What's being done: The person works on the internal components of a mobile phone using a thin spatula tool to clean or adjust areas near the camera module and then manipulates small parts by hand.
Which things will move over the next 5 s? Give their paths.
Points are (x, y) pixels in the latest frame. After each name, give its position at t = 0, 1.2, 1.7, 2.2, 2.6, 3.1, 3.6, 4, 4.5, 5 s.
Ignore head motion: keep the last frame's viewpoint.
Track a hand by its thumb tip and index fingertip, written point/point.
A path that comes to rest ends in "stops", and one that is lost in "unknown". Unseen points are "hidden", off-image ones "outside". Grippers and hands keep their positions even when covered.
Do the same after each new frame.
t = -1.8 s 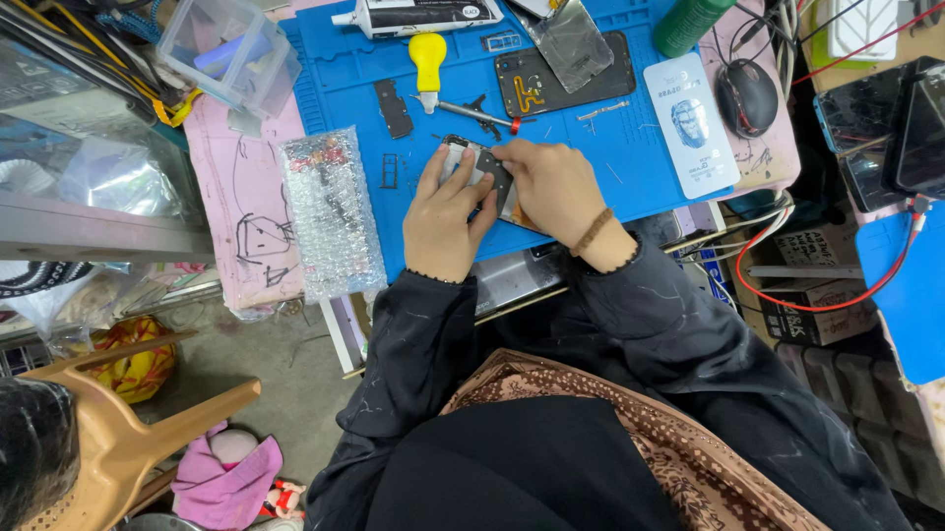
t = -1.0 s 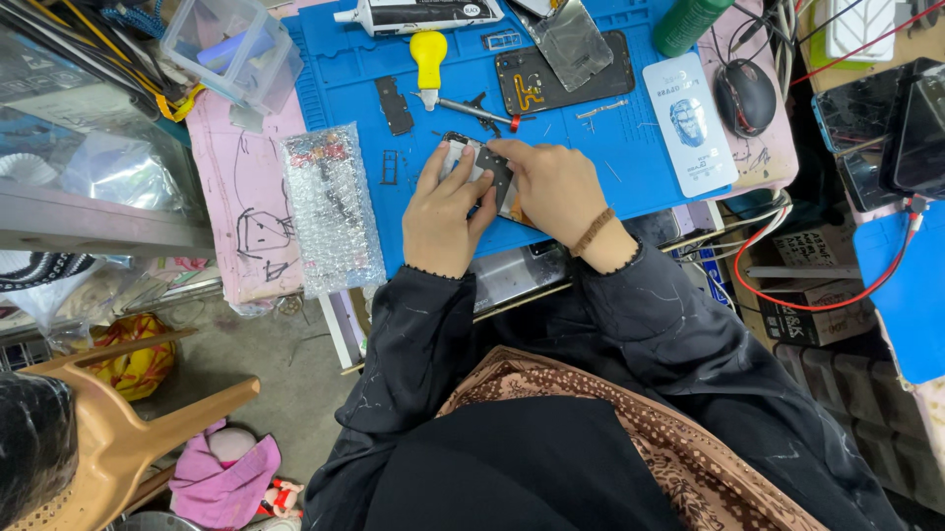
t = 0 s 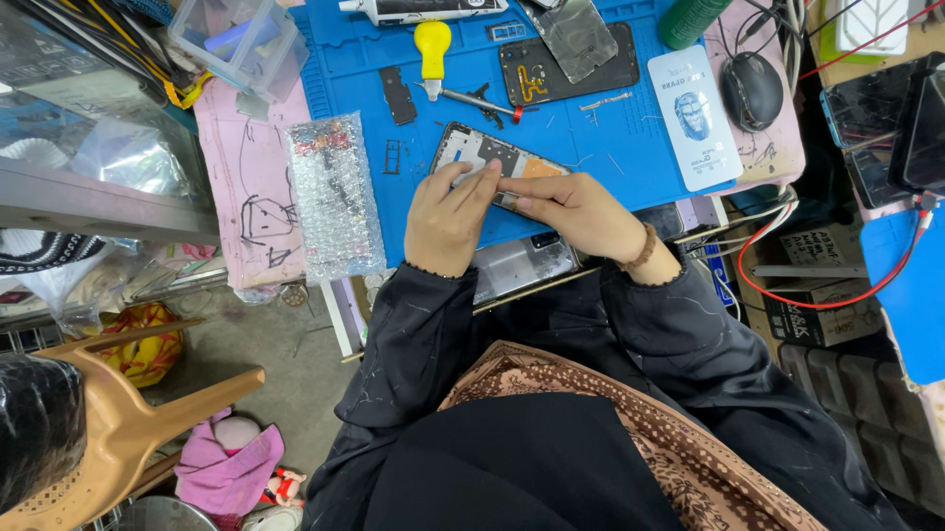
thin metal spatula tool: (475, 177) (509, 135) (501, 129) (506, 133) (502, 117) (507, 135) (503, 132) (489, 130) (491, 132) (483, 126)
left hand: (488, 196)/(494, 164) (494, 180)/(467, 148) stops
right hand: (521, 206)/(502, 185) (533, 151)/(514, 136) (529, 152)/(515, 129) (529, 149)/(512, 128) (536, 138)/(512, 112) (534, 154)/(517, 134) (531, 155)/(516, 138) (514, 147)/(495, 129) (520, 151)/(502, 135) (515, 146)/(495, 128)

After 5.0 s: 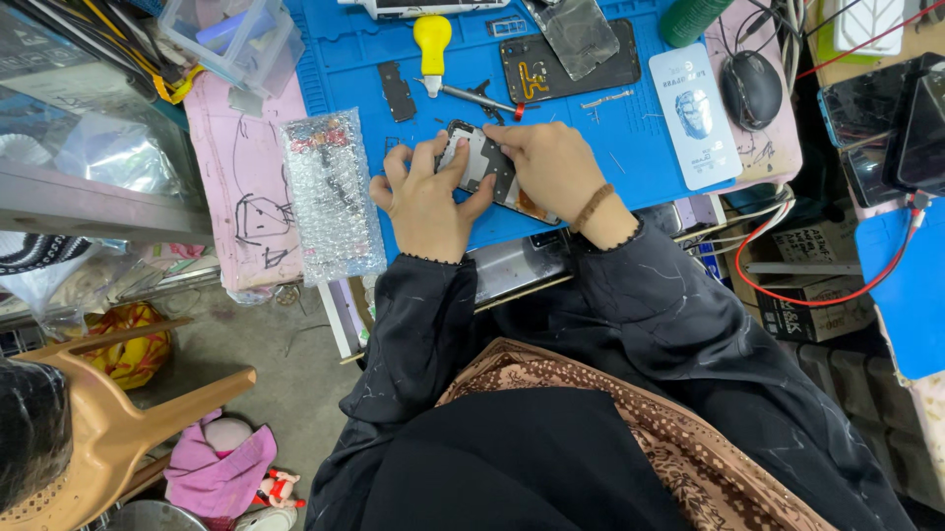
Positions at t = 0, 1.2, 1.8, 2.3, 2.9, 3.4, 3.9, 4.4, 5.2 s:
right hand: (512, 150)/(492, 132) (504, 139)/(480, 114) (509, 151)/(490, 134) (510, 127)/(496, 108) (516, 150)/(498, 132) (515, 149)/(498, 132) (513, 149)/(499, 131) (514, 149)/(498, 132) (506, 143)/(504, 134)

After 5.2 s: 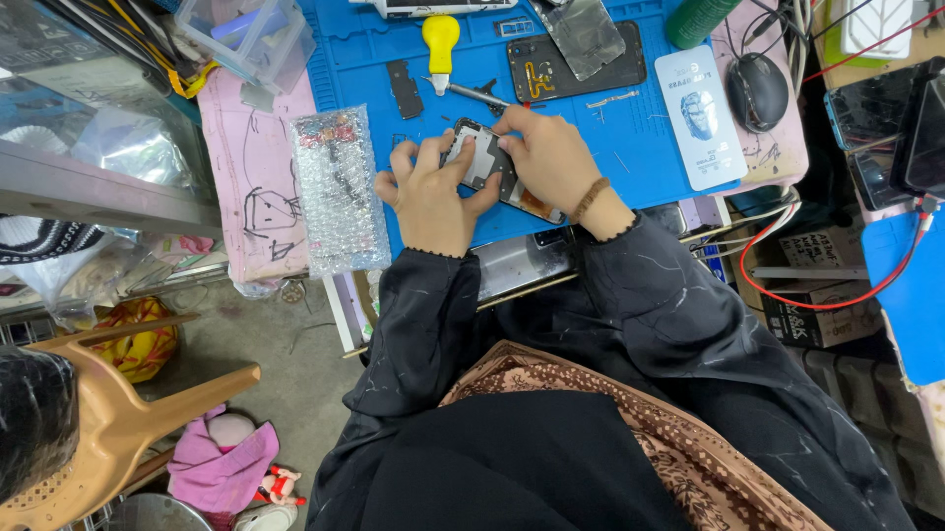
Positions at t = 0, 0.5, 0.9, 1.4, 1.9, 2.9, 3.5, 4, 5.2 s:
right hand: (507, 141)/(504, 132) (504, 144)/(495, 131) (498, 144)/(498, 135) (510, 143)/(498, 127) (503, 136)/(499, 128) (508, 140)/(498, 127) (502, 142)/(489, 127) (505, 147)/(491, 132) (503, 163)/(481, 126)

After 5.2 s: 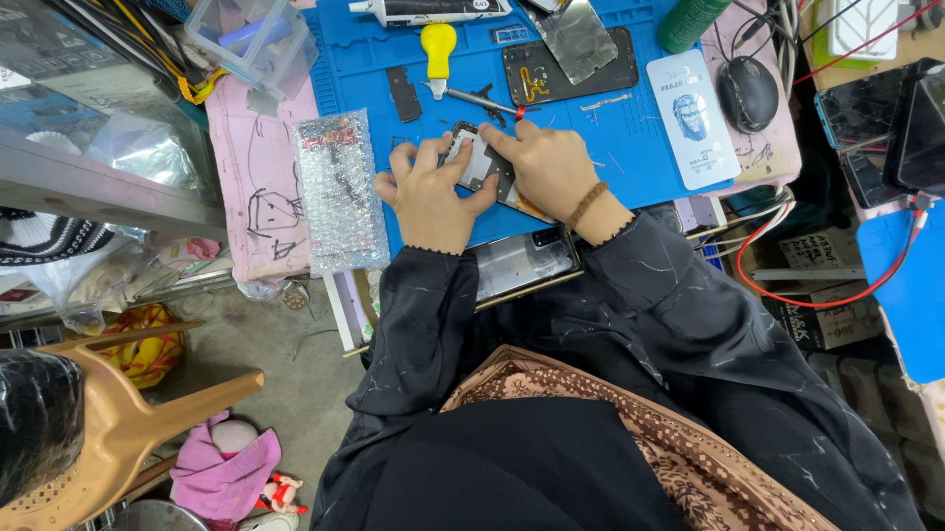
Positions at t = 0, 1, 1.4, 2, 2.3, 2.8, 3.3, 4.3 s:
thin metal spatula tool: hidden (494, 184) (553, 155) (516, 141) (518, 143) (510, 135) (498, 131) (502, 136)
left hand: (500, 173)/(472, 135) (489, 194)/(494, 174) (505, 152)/(492, 134) (490, 128)/(475, 108) (507, 146)/(483, 111) (504, 143)/(482, 110) (503, 141)/(479, 106) (464, 116)/(460, 100)
right hand: (507, 164)/(485, 126) (528, 206)/(511, 187) (545, 166)/(547, 166) (534, 151)/(525, 146) (537, 151)/(526, 144) (533, 148)/(523, 141) (518, 142)/(502, 130) (521, 146)/(509, 139)

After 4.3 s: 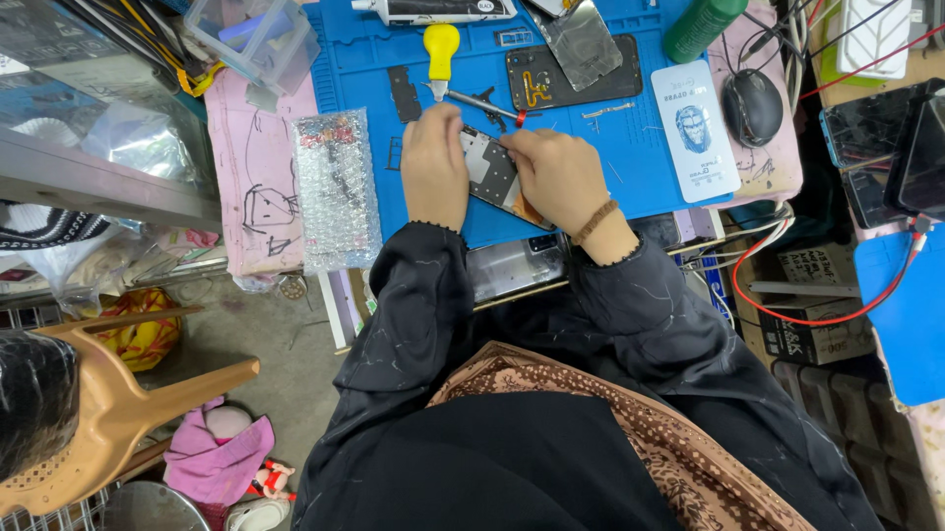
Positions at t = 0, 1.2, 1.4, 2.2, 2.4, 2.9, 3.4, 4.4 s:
left hand: (459, 119)/(455, 103) (487, 166)/(449, 120) (487, 166)/(449, 120) (485, 165)/(453, 131) (483, 167)/(454, 135) (483, 165)/(454, 134) (484, 166)/(457, 136) (488, 162)/(457, 125)
right hand: (514, 150)/(503, 143) (509, 150)/(497, 139) (505, 151)/(495, 139) (498, 139)/(481, 124) (499, 141)/(485, 128) (496, 139)/(479, 125) (497, 142)/(481, 129) (505, 143)/(492, 133)

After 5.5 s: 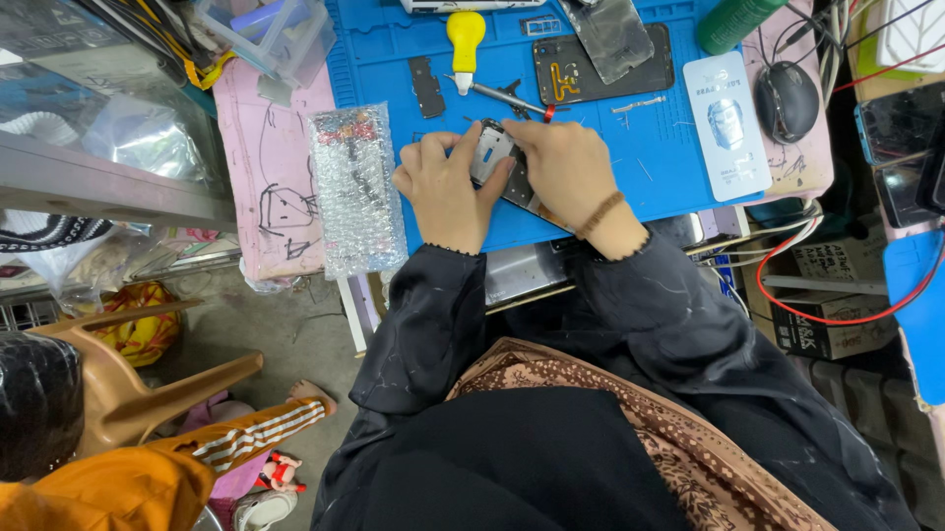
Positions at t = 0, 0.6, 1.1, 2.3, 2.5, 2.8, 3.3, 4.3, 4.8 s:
thin metal spatula tool: hidden hidden hidden (497, 129) (490, 130) (494, 130) (489, 129) (491, 129) (475, 129)
left hand: (509, 161)/(480, 120) (508, 162)/(482, 121) (510, 163)/(481, 120) (508, 163)/(478, 120) (506, 165)/(479, 122) (506, 165)/(480, 125) (506, 165)/(479, 125) (508, 166)/(477, 122) (503, 169)/(405, 85)
right hand: (520, 138)/(507, 129) (523, 140)/(504, 126) (517, 139)/(500, 126) (512, 140)/(498, 125) (516, 138)/(504, 126) (513, 138)/(500, 126) (506, 137)/(494, 125) (502, 137)/(501, 123) (487, 133)/(491, 125)

